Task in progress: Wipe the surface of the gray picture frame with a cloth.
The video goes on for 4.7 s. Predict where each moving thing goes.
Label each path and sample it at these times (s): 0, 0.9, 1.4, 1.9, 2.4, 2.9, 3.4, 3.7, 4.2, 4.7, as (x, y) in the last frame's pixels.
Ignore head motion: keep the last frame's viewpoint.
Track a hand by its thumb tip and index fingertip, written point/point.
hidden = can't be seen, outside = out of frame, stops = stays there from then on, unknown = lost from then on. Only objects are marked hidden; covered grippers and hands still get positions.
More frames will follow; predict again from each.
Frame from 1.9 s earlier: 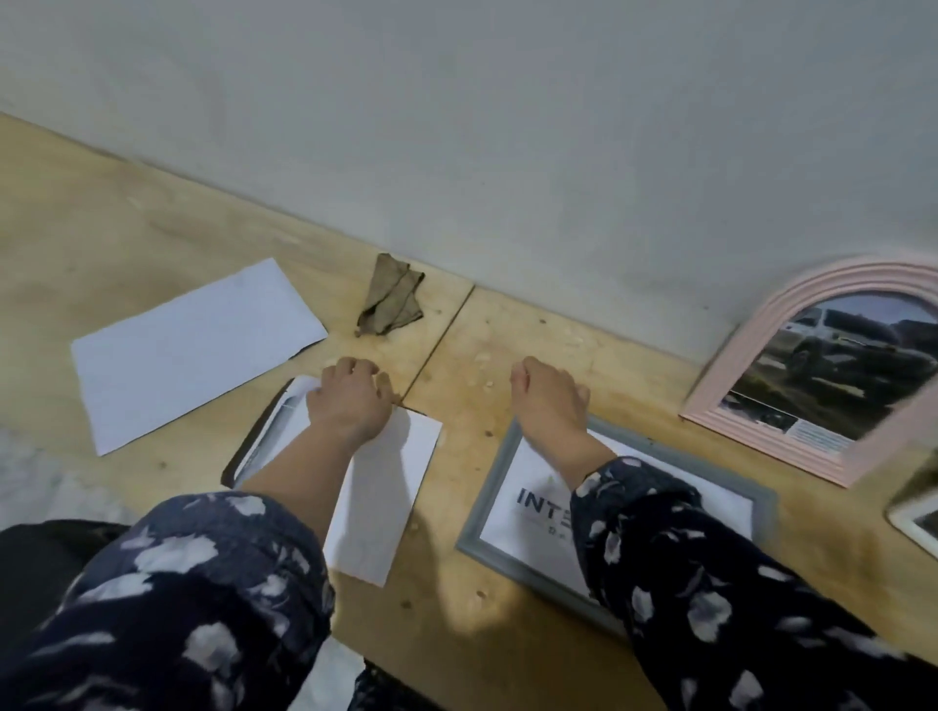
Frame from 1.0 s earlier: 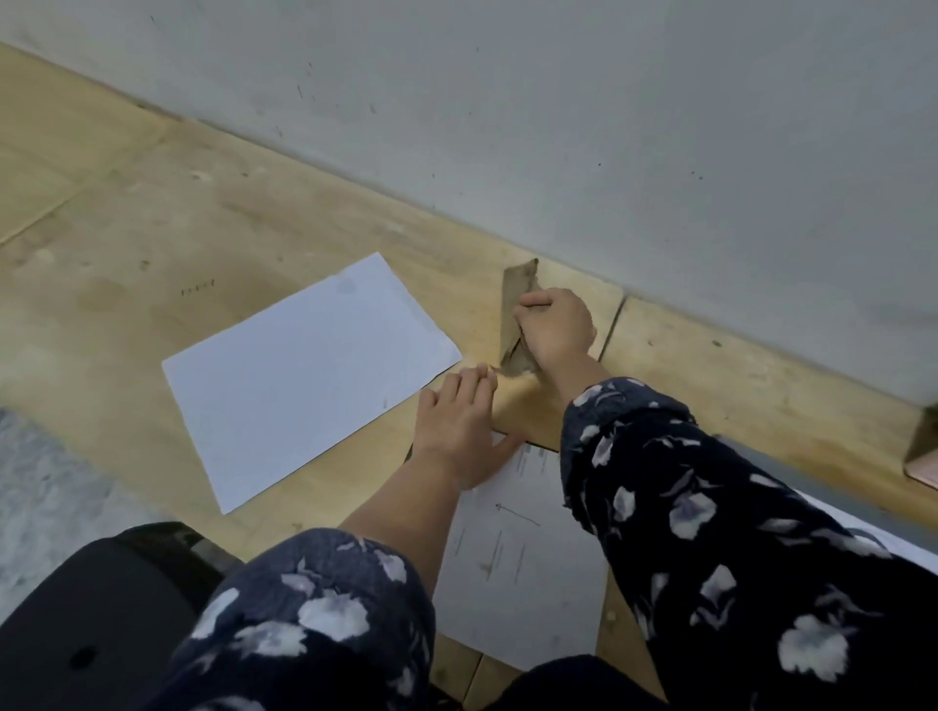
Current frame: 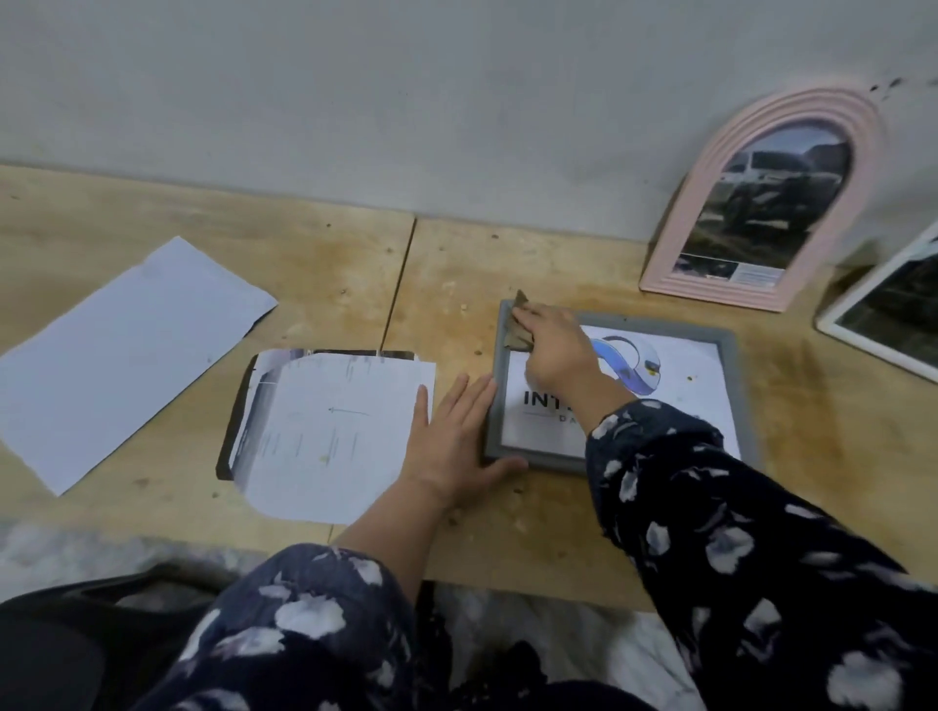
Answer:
brown cloth: (517, 325) (559, 420) (551, 354) (568, 445) (580, 368) (626, 445) (617, 343) (618, 379) (673, 418) (649, 375)
left hand: (525, 456)/(491, 371) (532, 457)/(503, 357) (536, 474)/(525, 358) (538, 477)/(525, 361) (536, 479)/(525, 360) (550, 481)/(529, 353) (570, 386)/(578, 347) (571, 388)/(577, 344) (600, 406)/(580, 348) (599, 405)/(604, 346)
right hand: (540, 354)/(515, 306) (565, 413)/(544, 407) (571, 377)/(553, 334) (603, 433)/(559, 424) (603, 394)/(577, 351) (658, 432)/(619, 427) (642, 349)/(623, 343) (633, 381)/(619, 373) (664, 414)/(645, 418) (664, 378)/(647, 369)

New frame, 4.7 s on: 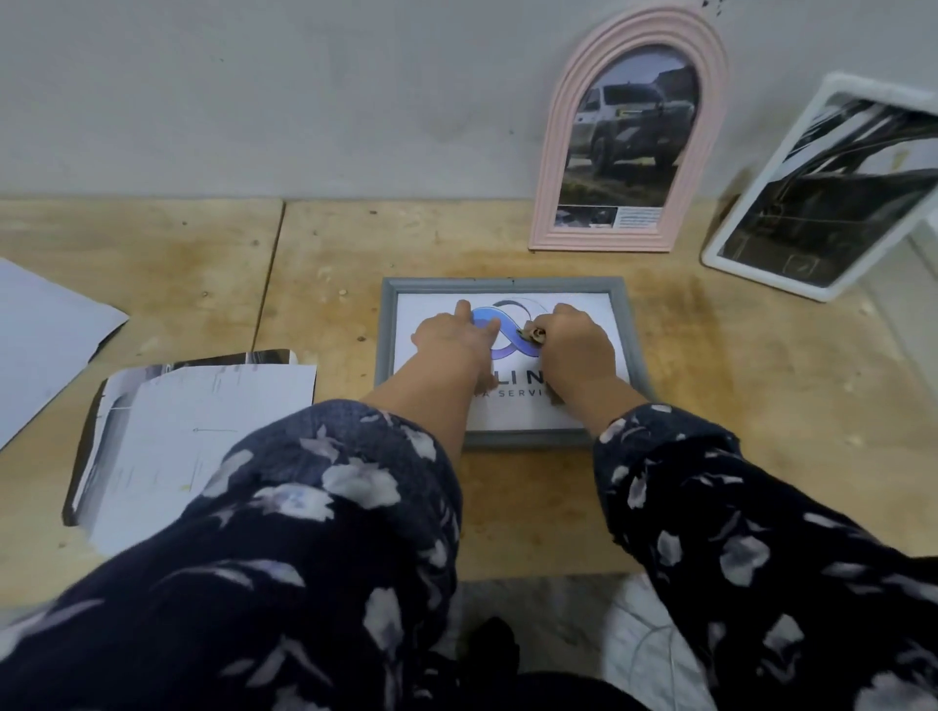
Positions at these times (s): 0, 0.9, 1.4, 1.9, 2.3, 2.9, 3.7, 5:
brown cloth: (533, 334) (571, 307) (580, 394) (587, 317) (601, 407) (602, 405) (459, 425) (438, 441)
left hand: (492, 373)/(493, 311) (559, 406)/(543, 320) (558, 429)/(542, 319) (556, 428)/(544, 318) (557, 424)/(542, 318) (411, 405)/(376, 378) (392, 458)/(369, 395) (389, 396)/(378, 378)
right hand: (552, 335)/(539, 329) (597, 309)/(570, 304) (595, 392)/(571, 377) (610, 318)/(581, 304) (622, 412)/(598, 389) (631, 413)/(603, 393) (496, 427)/(466, 410) (462, 452)/(440, 459)

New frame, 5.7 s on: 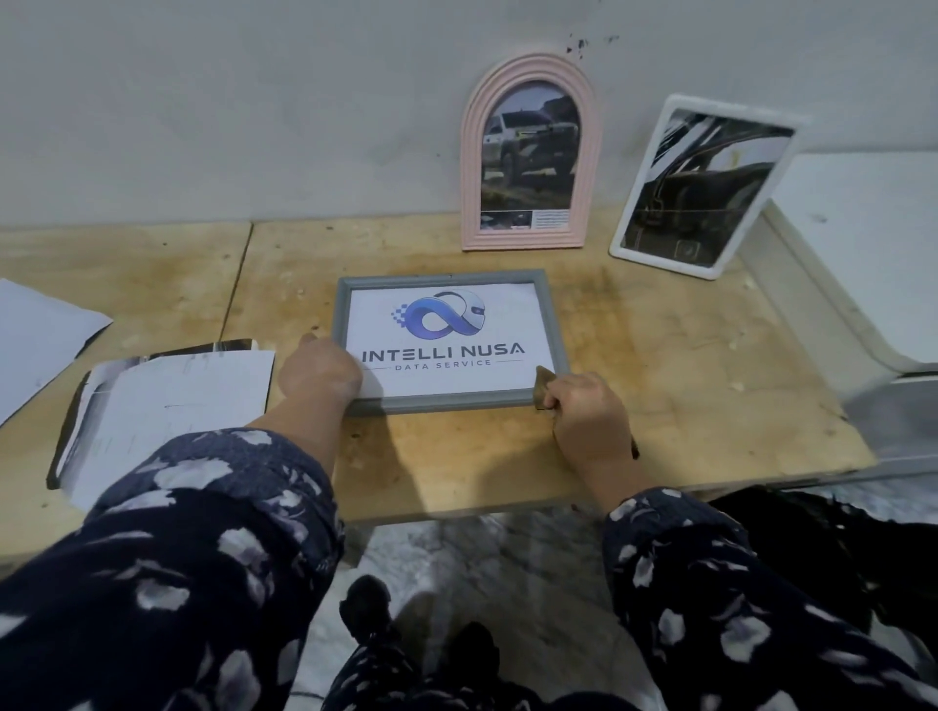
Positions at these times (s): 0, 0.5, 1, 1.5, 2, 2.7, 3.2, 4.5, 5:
brown cloth: (545, 388) (597, 365) (547, 322) (572, 402) (635, 403) (420, 271) (346, 285) (574, 262) (493, 285)
gray picture frame: (447, 342) (441, 340) (441, 340) (441, 340) (441, 340) (450, 348) (431, 358) (448, 343) (449, 340)
left hand: (334, 362)/(321, 350) (490, 336)/(489, 304) (530, 354)/(522, 302) (529, 353)/(519, 301) (530, 351)/(518, 302) (340, 301)/(322, 300) (336, 297)/(330, 308) stops
right hand: (563, 402)/(548, 416) (590, 316)/(593, 313) (540, 271)/(540, 271) (555, 342)/(554, 341) (588, 354)/(593, 354) (410, 260)/(406, 261) (359, 279)/(359, 284) (541, 305)/(529, 297) (575, 263)/(572, 261)

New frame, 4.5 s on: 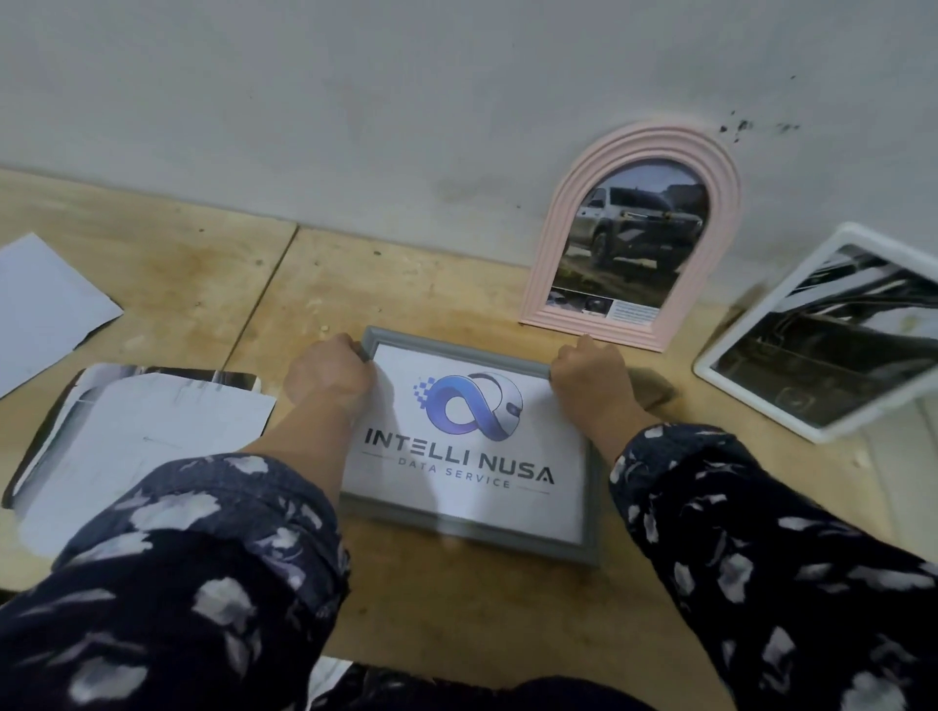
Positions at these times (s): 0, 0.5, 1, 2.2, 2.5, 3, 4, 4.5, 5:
brown cloth: (646, 387) (541, 393) (424, 400) (363, 497) (544, 515) (604, 567) (278, 374) (172, 323) (208, 323)
gray picture frame: (469, 440) (471, 437) (446, 447) (446, 447) (461, 446) (467, 451) outside outside (132, 152)
left hand: (353, 354)/(346, 354) (361, 355)/(350, 360) (335, 433)/(323, 411) (353, 508)/(280, 449) (333, 459)/(313, 448) (337, 428)/(338, 435) outside outside outside
right hand: (590, 421)/(579, 413) (648, 388)/(644, 380) (397, 338)/(398, 346) (369, 452)/(349, 451) (543, 454)/(536, 427) (607, 512)/(608, 515) (278, 302)/(286, 300) (172, 316)/(180, 286) (310, 181)/(309, 160)

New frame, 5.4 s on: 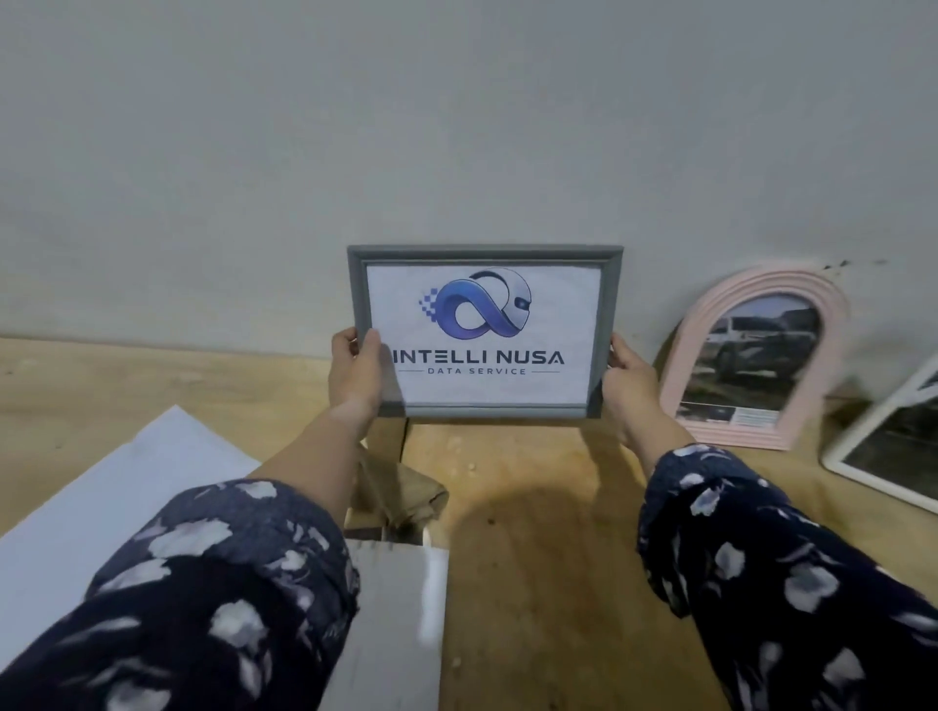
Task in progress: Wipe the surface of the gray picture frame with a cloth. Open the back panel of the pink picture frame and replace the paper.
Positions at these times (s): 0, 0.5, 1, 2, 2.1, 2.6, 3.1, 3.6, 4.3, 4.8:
pink arched picture frame: (752, 359) (752, 359) (737, 359) (706, 356) (703, 358) (657, 441) (660, 566) (636, 578) (635, 578) (643, 583)
brown arched back panel: hidden hidden hidden hidden hidden (700, 476) (684, 589) (657, 594) stops
car photo paper: (749, 361) (749, 361) (743, 359) (727, 359) (726, 361) hidden hidden hidden hidden hidden
left hand: (372, 330)/(364, 329) (398, 331)/(381, 327) (502, 378)/(487, 356) (693, 306)/(655, 326) (678, 305)/(639, 332) (571, 414)/(542, 421) (597, 611)/(564, 556) (587, 590)/(545, 569) (601, 582)/(533, 563) (587, 563)/(537, 561)
right hand: (605, 383)/(608, 334) (607, 398)/(615, 351) (690, 438)/(687, 409) (835, 373)/(805, 355) (848, 363)/(819, 343) (818, 487)/(778, 440) (724, 682)/(707, 648) (774, 628)/(752, 580) (778, 611)/(743, 581) (769, 616)/(753, 588)

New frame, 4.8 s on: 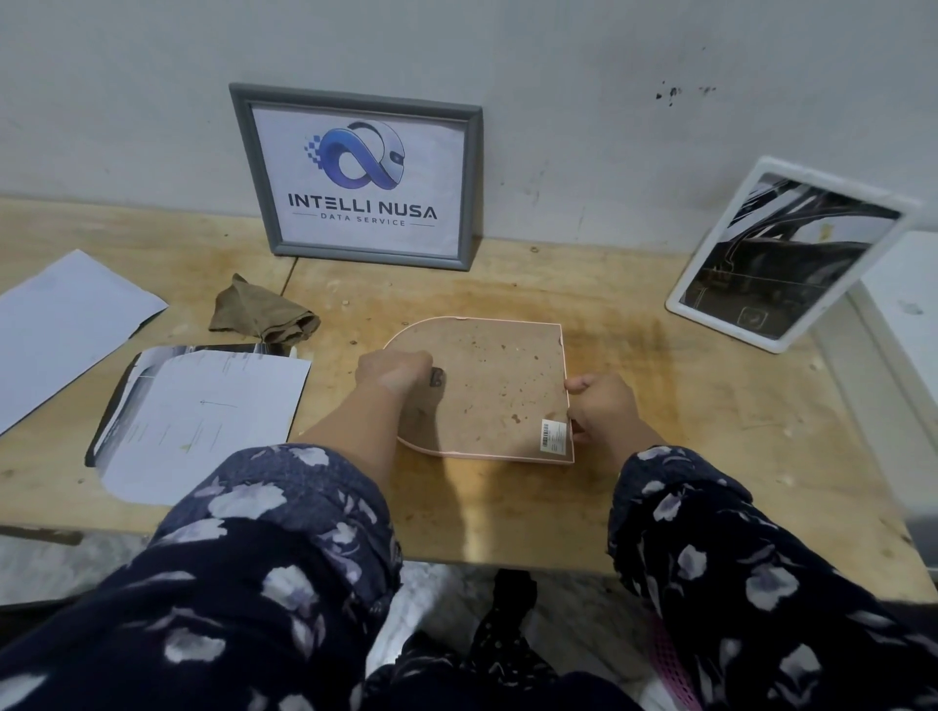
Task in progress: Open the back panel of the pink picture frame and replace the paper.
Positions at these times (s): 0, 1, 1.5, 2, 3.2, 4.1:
pink arched picture frame: (478, 390) (477, 387) (477, 393) (481, 453) (489, 402) (489, 402)
brown arched back panel: (481, 388) (480, 384) (480, 380) (474, 369) (736, 435) (741, 435)
car photo paper: hidden hidden hidden (502, 423) (502, 423) (507, 397)
left hand: (419, 364)/(388, 371) (428, 354)/(386, 362) (430, 355)/(380, 361) (406, 356)/(366, 341) (667, 432)/(620, 403) (462, 396)/(412, 378)
right hand: (572, 409)/(562, 389) (581, 404)/(568, 396) (579, 403)/(567, 384) (560, 382)/(558, 369) (793, 458)/(808, 435) (563, 404)/(566, 374)

